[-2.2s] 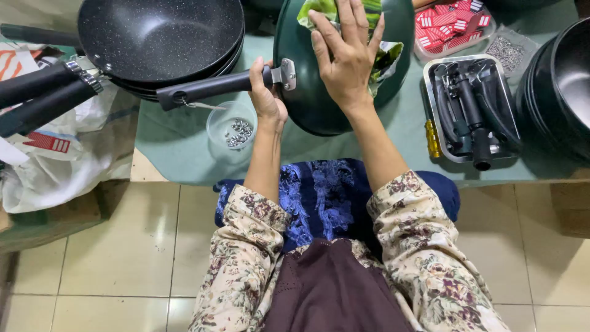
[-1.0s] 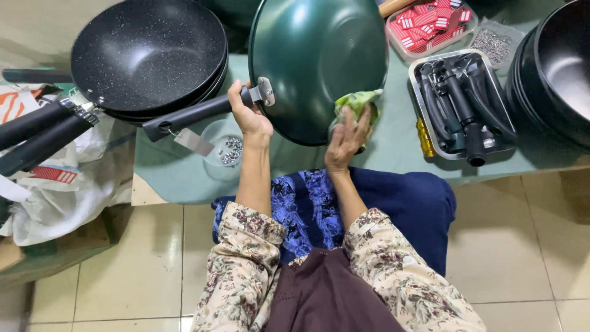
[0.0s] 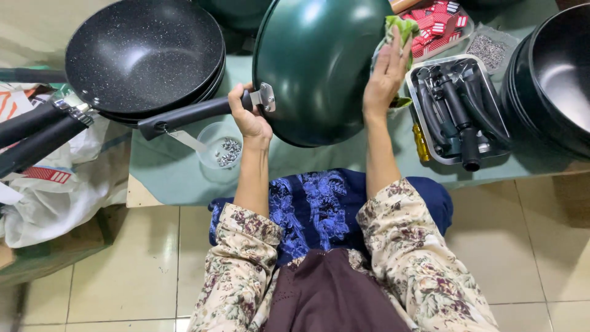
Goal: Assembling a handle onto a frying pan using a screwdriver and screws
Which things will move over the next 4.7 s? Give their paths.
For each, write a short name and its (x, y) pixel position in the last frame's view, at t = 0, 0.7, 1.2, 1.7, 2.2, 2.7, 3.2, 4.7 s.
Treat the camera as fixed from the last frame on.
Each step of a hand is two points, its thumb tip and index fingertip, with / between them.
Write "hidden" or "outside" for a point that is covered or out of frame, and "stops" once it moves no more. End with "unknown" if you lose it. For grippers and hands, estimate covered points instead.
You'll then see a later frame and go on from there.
dark green frying pan with handle: (321, 66) (317, 68) (325, 69) (321, 68) (324, 75) (335, 77) (330, 72) (339, 82)
green and white patterned cloth: (396, 51) (357, 40) (323, 31) (341, 60) (356, 84) (371, 108) (290, 65) hidden

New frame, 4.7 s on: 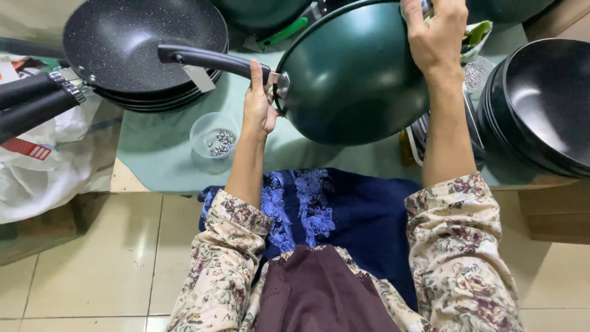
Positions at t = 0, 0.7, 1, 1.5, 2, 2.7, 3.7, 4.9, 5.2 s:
dark green frying pan with handle: (355, 74) (322, 108) (324, 101) (328, 83) (328, 73) (325, 68) (323, 68) (326, 63) (334, 63)
green and white patterned cloth: hidden (414, 131) (383, 150) (375, 143) (371, 136) (367, 133) (354, 135) (342, 72) (301, 96)
left hand: (252, 64)/(274, 71) (232, 75)/(255, 71) (247, 76)/(255, 80) (279, 101)/(264, 92) (281, 103)/(266, 98) (293, 120)/(286, 122) (283, 113)/(273, 109) (289, 114)/(278, 104) (287, 112)/(281, 101)

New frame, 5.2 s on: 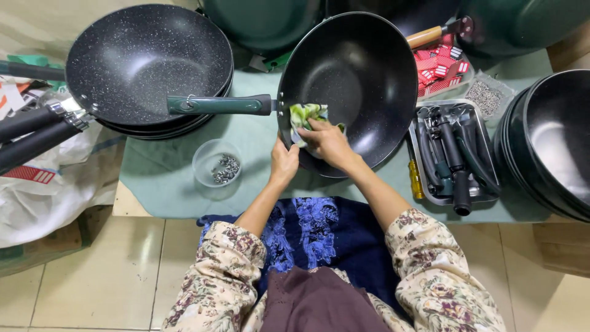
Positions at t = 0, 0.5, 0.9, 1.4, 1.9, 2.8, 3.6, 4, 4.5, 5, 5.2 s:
green and white patterned cloth: (312, 124) (344, 78) (328, 123) (316, 140) (365, 102) (301, 79) (303, 78) (296, 80) (315, 101) (319, 127) (372, 105)
left hand: (296, 143)/(289, 130) (298, 144)/(290, 129) (295, 146)/(290, 135) (296, 144)/(289, 131) (298, 145)/(291, 129) (299, 140)/(291, 125) (301, 134)/(295, 116) (301, 133)/(296, 120) (295, 136)/(291, 122) (296, 137)/(288, 120) (297, 137)/(286, 114)
right hand: (313, 140)/(301, 132) (333, 109)/(332, 82) (338, 130)/(320, 120) (312, 152)/(310, 141) (358, 111)/(358, 102) (301, 100)/(295, 80) (296, 87)/(306, 62) (297, 108)/(293, 86) (314, 123)/(302, 108) (322, 145)/(313, 134) (362, 118)/(356, 101)

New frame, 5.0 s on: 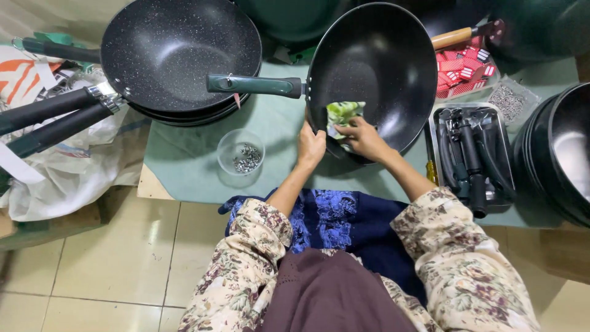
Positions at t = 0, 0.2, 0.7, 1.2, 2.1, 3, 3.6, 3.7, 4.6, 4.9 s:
green and white patterned cloth: (344, 121) (397, 101) (335, 114) (397, 98) (349, 40) (333, 29) (395, 67) (373, 69) (368, 88) (348, 119)
right hand: (345, 139)/(337, 127) (385, 114)/(380, 97) (331, 141)/(325, 121) (386, 128)/(380, 105) (335, 74)/(343, 43) (317, 64)/(314, 45) (372, 73)/(377, 60) (357, 73)/(356, 65) (352, 101)/(359, 78) (354, 137)/(341, 125)

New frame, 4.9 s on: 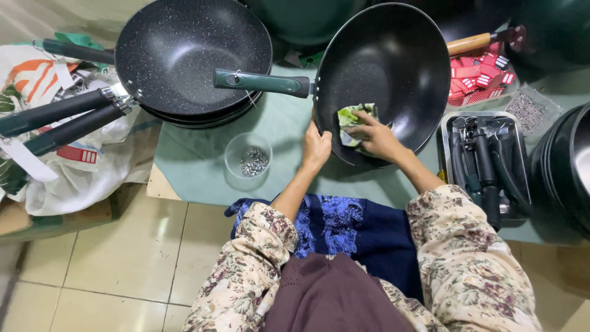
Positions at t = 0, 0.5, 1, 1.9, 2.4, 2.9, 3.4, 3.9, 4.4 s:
dark green frying pan with handle: (383, 84) (381, 88) (376, 87) (375, 86) (371, 81) (365, 82) (363, 82) (374, 81) (372, 82)
green and white patterned cloth: (357, 123) (359, 90) (310, 89) (297, 81) (329, 68) (387, 80) (350, 127) (385, 53) (373, 122)
left hand: (326, 129)/(324, 112) (328, 131)/(326, 117) (324, 131)/(319, 115) (320, 127)/(314, 103) (318, 128)/(305, 95) (315, 124)/(303, 98) (313, 122)/(304, 100) (316, 129)/(305, 93) (314, 127)/(304, 91)
right hand: (363, 141)/(350, 129) (354, 107)/(345, 83) (320, 105)/(308, 90) (301, 97)/(288, 94) (332, 95)/(319, 70) (367, 93)/(369, 69) (339, 140)/(332, 129) (360, 71)/(367, 49) (362, 143)/(352, 128)

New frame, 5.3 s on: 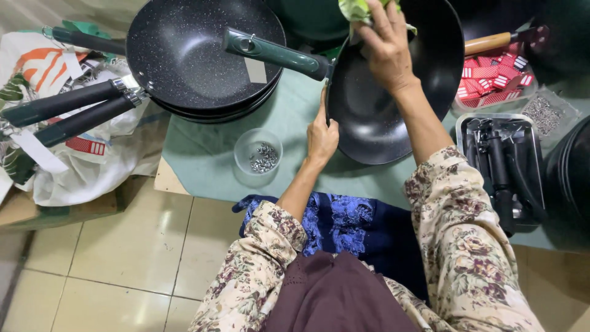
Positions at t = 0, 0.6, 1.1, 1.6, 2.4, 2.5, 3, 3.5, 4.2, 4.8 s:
dark green frying pan with handle: (395, 78) (396, 81) (397, 81) (398, 80) (402, 82) (402, 83) (400, 85) (394, 85) (383, 64) (225, 43)
green and white patterned cloth: (366, 13) (442, 75) (356, 57) (388, 61) (403, 121) (373, 133) (433, 140) (435, 163) (428, 178) (428, 178)
left hand: (331, 124)/(323, 86) (333, 124)/(325, 86) (333, 123)/(325, 88) (337, 119)/(329, 84) (338, 120)/(331, 87) (339, 119)/(331, 85) (338, 122)/(329, 89) (335, 123)/(326, 90) (315, 118)/(302, 89) (191, 106)/(164, 81)
right hand: (369, 30)/(358, 22) (424, 89)/(431, 69) (338, 82)/(345, 53) (367, 80)/(369, 54) (385, 139)/(381, 120) (361, 149)/(357, 132) (418, 148)/(415, 138) (431, 173)/(428, 162) (420, 139)/(448, 121) (311, 82)/(310, 59)

